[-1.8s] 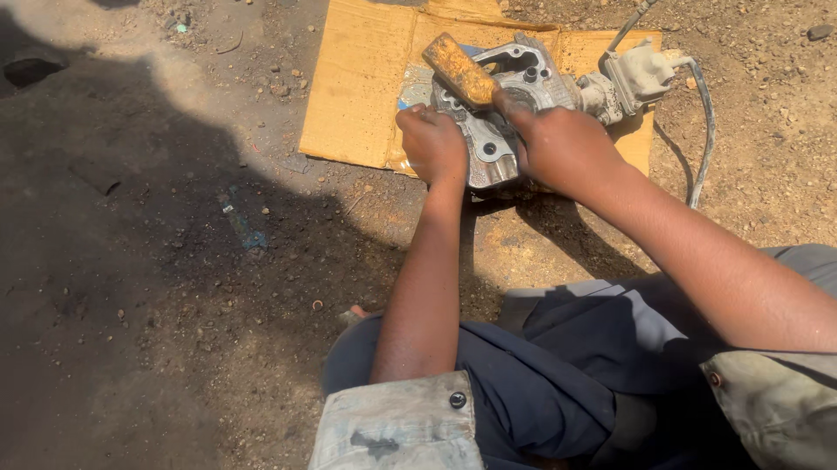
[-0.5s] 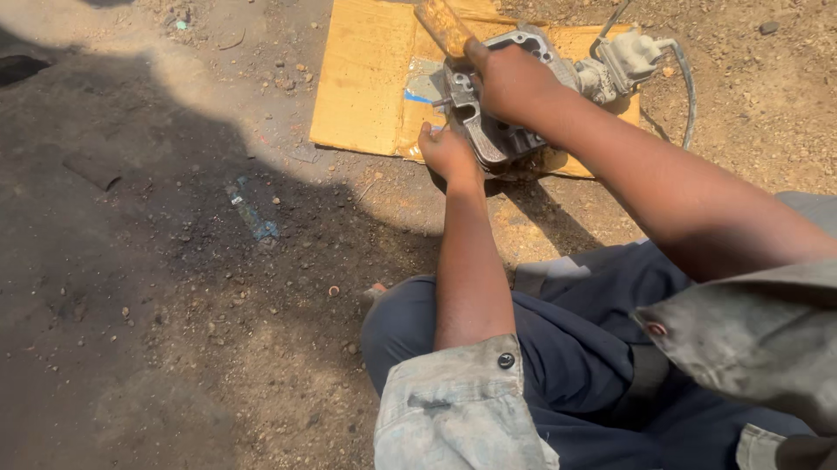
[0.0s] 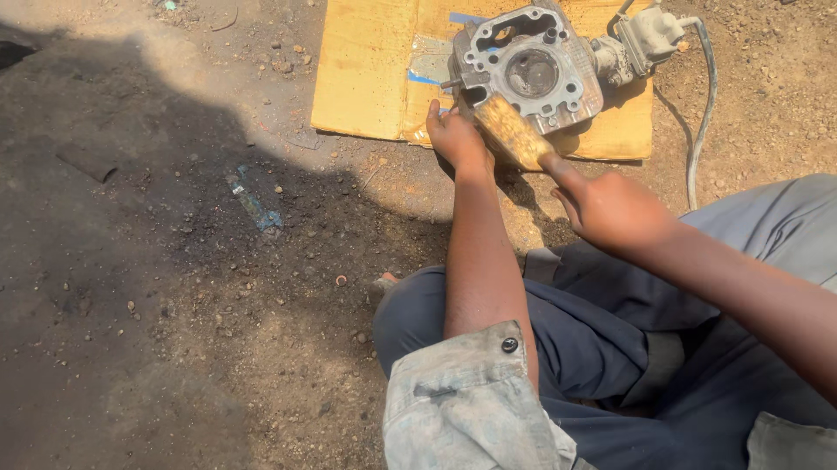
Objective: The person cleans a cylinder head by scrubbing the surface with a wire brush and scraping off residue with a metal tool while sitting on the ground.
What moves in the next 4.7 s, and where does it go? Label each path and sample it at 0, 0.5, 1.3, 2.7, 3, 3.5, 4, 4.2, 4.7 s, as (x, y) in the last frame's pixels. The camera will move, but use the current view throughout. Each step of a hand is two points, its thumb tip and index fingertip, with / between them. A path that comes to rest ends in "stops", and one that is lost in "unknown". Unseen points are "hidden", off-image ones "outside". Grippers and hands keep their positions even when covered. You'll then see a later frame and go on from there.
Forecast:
cylinder head with carburetor: (526, 73) (508, 96) (515, 100) (528, 92) (523, 90) (520, 98) (525, 89) (528, 91) (539, 96)
wooden wire brush: (534, 150) (546, 75) hidden (618, 72) (614, 75) (682, 64) (715, 60) (736, 51) (748, 41)
left hand: (454, 113)/(438, 100) (451, 130)/(434, 113) (431, 109)/(447, 102) (467, 51)/(465, 82) (469, 55)/(457, 75) (486, 72)/(464, 103) (502, 68)/(477, 85) (501, 72)/(477, 84) (486, 64)/(480, 90)
right hand: (544, 173)/(533, 131) (563, 137)/(549, 105) outside/(835, 55) (602, 113)/(602, 113) (595, 110)/(593, 106) (716, 116)/(728, 114) (697, 81)/(694, 79) (707, 66)/(702, 65) (717, 55)/(718, 54)

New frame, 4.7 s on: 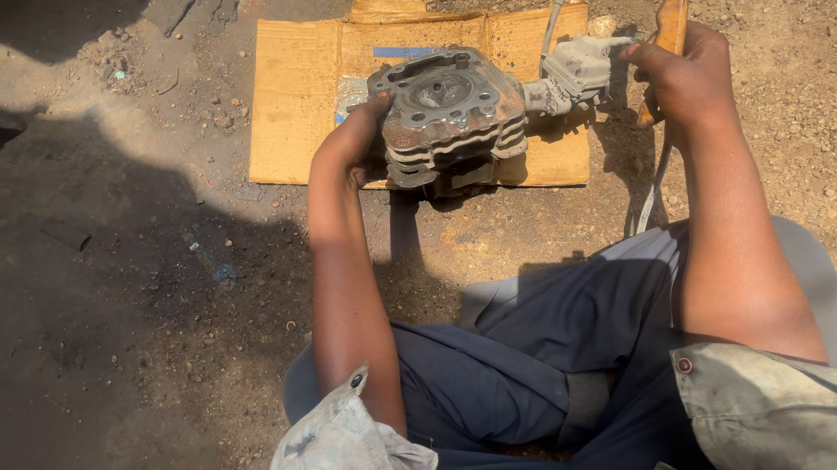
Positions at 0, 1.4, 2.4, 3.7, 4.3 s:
wooden wire brush: (670, 33) hidden (672, 31) (667, 17) (705, 29)
left hand: (386, 92)/(398, 113) (428, 162)/(390, 131) (415, 153)/(410, 146) (388, 180)/(393, 146) (410, 142)/(386, 141)
right hand: (637, 52)/(641, 50) (688, 13)/(677, 27) (650, 50)/(661, 45) (653, 56)/(663, 49) (689, 36)/(696, 25)

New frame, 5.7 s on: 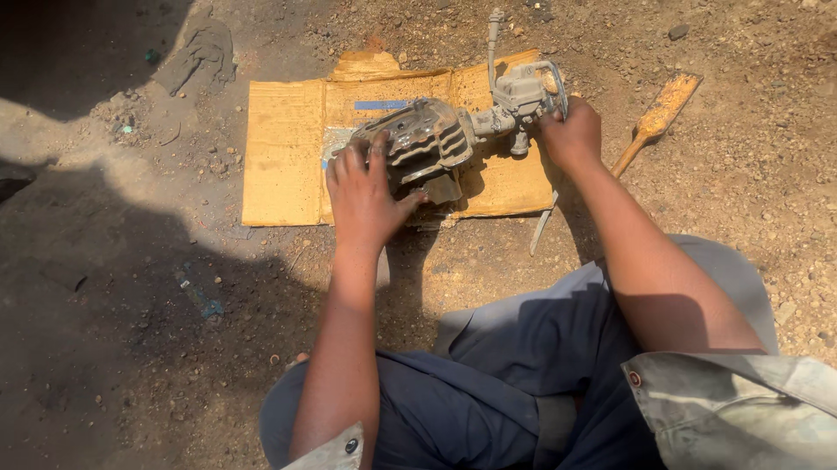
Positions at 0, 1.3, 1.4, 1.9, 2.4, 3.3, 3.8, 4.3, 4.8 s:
cylinder head with carburetor: (416, 150) (401, 133) (402, 136) (388, 142) (396, 138) (392, 150) (397, 144) (391, 141) (394, 147)
left hand: (410, 187)/(375, 140) (381, 179)/(343, 138) (387, 178)/(352, 139) (394, 174)/(356, 136) (402, 163)/(357, 133) (387, 178)/(341, 152) (390, 171)/(346, 145) (389, 169)/(342, 145) (389, 171)/(340, 154)
right hand: (543, 120)/(554, 123) (578, 132)/(613, 141) (567, 184)/(613, 184) (572, 279)/(588, 280) (605, 271)/(617, 276) (635, 241)/(633, 212) (671, 278)/(688, 252) (689, 318)/(720, 284) (685, 314)/(712, 282)

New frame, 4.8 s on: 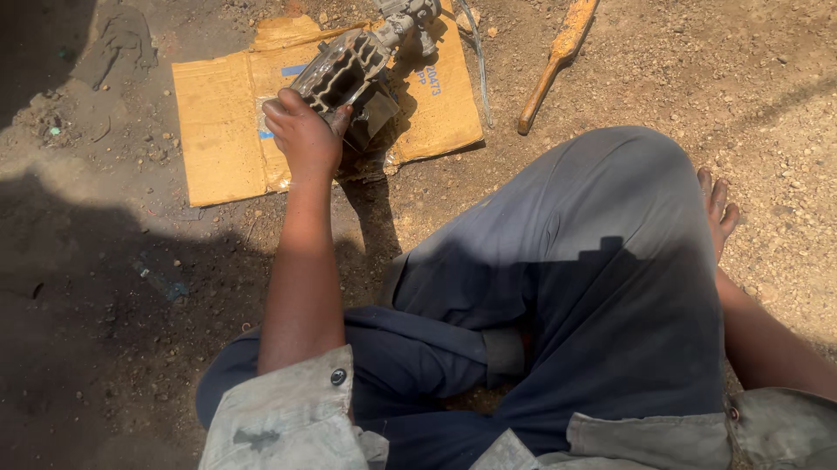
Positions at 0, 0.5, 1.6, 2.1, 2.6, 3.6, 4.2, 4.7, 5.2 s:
cylinder head with carburetor: (345, 84) (357, 79) (359, 86) (359, 68) (353, 76) (315, 58) (334, 66) hidden hidden
left hand: (345, 110)/(291, 98) (362, 108)/(301, 81) (351, 107)/(291, 65) (368, 102)/(314, 78) (361, 111)/(306, 92) (319, 77)/(268, 83) (343, 92)/(288, 87) unknown
right hand: (662, 209)/(685, 171) (666, 213)/(692, 188) (671, 200)/(694, 175) (570, 123)/(588, 86) (362, 59)/(402, 51) (439, 66)/(449, 33) (594, 194)/(613, 163) (612, 185)/(618, 160) (632, 197)/(650, 168)

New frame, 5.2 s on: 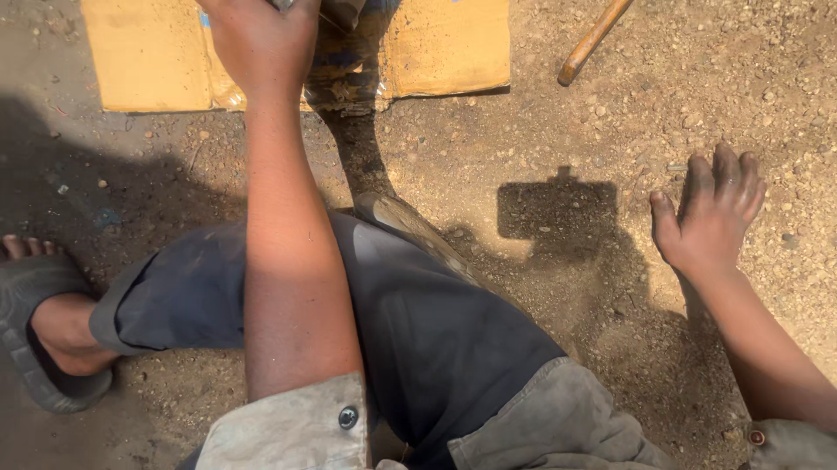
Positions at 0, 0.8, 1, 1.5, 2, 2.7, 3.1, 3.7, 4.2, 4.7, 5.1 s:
flat metal scraper: hidden (507, 74) (523, 84) (560, 105) hidden hidden hidden outside outside outside outside
flattened cardboard sheet: (314, 52) outside (351, 1) stops
right hand: (663, 197)/(697, 167) (435, 85)/(461, 23) (503, 93)/(500, 86) (568, 118)/(573, 111) (625, 136)/(643, 109) outside outside outside outside outside outside

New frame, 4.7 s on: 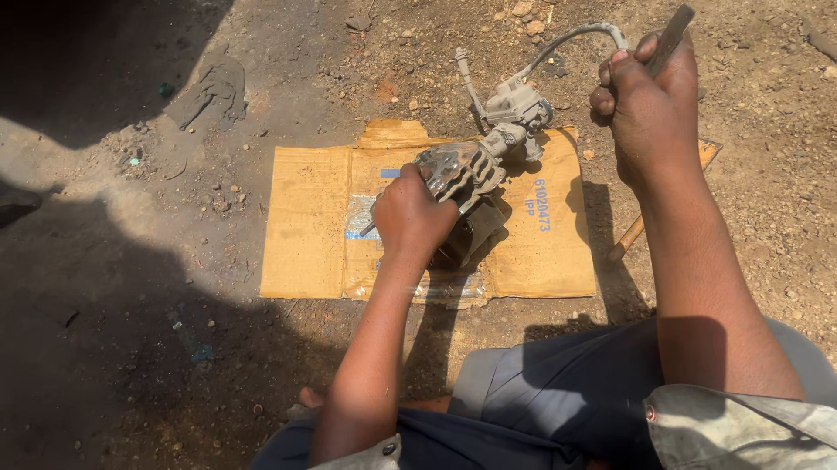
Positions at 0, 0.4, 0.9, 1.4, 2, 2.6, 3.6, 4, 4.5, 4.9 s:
cylinder head with carburetor: (463, 185) (426, 162) (420, 153) (453, 171) (469, 164) (479, 168) (483, 170) (489, 170) (493, 173) (497, 174)
flat metal scraper: (667, 43) (645, 69) (479, 174) (498, 140) (511, 156) (494, 150) (502, 148) (509, 148) (501, 152) (501, 156)
left hand: (434, 200)/(420, 177) (406, 161)/(374, 156) (399, 159)/(378, 145) (433, 167)/(411, 180) (421, 143)/(403, 142) (449, 141)/(423, 116) (454, 140)/(431, 126) (453, 139)/(434, 125) (457, 144)/(444, 122) (461, 143)/(448, 126)
right hand: (620, 59)/(641, 57) (622, 75)/(610, 84) (465, 170)/(457, 173) (489, 147)/(495, 146) (506, 142)/(520, 151) (484, 131)/(496, 137) (498, 130)/(496, 132) (502, 134)/(507, 145) (488, 141)/(500, 144) (497, 140)/(501, 137)

